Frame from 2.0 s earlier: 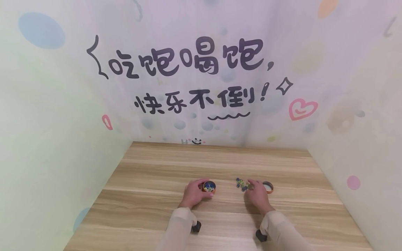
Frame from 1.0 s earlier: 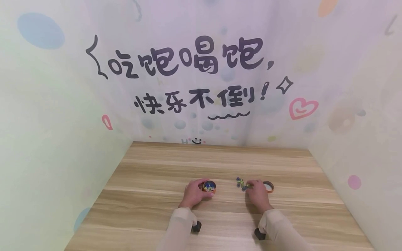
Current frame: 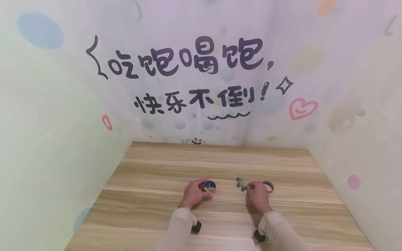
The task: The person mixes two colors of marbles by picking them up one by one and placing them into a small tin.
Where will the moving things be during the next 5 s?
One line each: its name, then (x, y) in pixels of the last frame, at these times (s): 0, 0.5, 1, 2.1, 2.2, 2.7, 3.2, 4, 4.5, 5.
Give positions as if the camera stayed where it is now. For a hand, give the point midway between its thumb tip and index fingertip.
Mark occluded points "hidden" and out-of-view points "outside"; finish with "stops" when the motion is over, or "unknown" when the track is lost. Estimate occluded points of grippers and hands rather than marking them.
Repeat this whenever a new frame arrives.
yellow-green glass marble: (248, 188) (248, 188) (248, 187) (238, 184) (236, 184) (226, 185) (219, 186) (213, 187) (213, 187) hidden
right hand: (248, 188) (248, 187) (248, 185) (236, 183) (234, 184) (225, 185) (218, 186) (213, 187) stops

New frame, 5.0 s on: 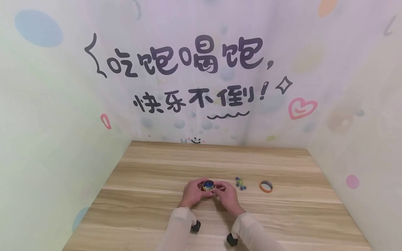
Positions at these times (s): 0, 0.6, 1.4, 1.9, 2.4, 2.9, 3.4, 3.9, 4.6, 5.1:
right hand: (213, 187) (214, 188) (218, 190) (225, 187) (231, 186) (236, 185) (241, 185) (243, 187) stops

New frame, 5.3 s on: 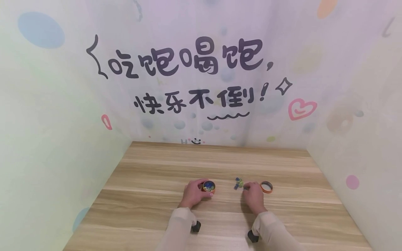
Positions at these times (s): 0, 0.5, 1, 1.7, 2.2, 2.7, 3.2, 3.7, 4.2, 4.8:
blue glass marble: (244, 187) (243, 187) (242, 185) (233, 183) (222, 184) (214, 186) (211, 188) hidden hidden hidden
blue glass marble: (236, 188) (232, 187) (228, 186) (222, 185) (217, 184) hidden hidden hidden hidden hidden
right hand: (244, 189) (243, 187) (241, 186) (232, 183) (220, 184) (213, 186) (211, 188) (213, 186) stops

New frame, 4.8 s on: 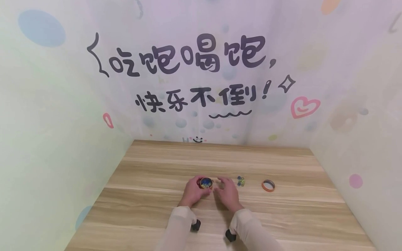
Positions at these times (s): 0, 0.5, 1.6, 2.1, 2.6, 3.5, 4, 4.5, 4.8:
right hand: (215, 183) (213, 182) (211, 186) (211, 188) (212, 190) (211, 185) (208, 184) stops

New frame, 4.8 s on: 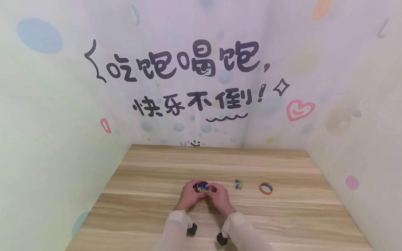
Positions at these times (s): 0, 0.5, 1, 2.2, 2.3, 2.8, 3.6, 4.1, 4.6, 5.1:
right hand: (205, 189) (211, 190) (218, 191) (238, 189) (239, 189) (238, 188) (238, 188) stops

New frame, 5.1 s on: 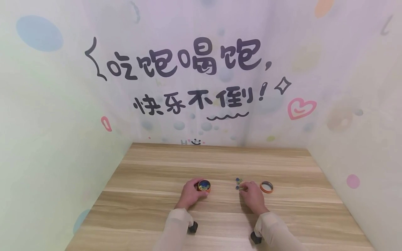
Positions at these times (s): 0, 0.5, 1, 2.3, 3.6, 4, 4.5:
yellow-green glass marble: (241, 186) (241, 186) (237, 185) (210, 187) hidden hidden hidden
blue glass marble: (237, 188) (238, 190) hidden (236, 198) hidden hidden (218, 198)
right hand: (239, 190) (239, 188) (234, 185) (210, 187) (209, 188) (217, 190) (217, 196)

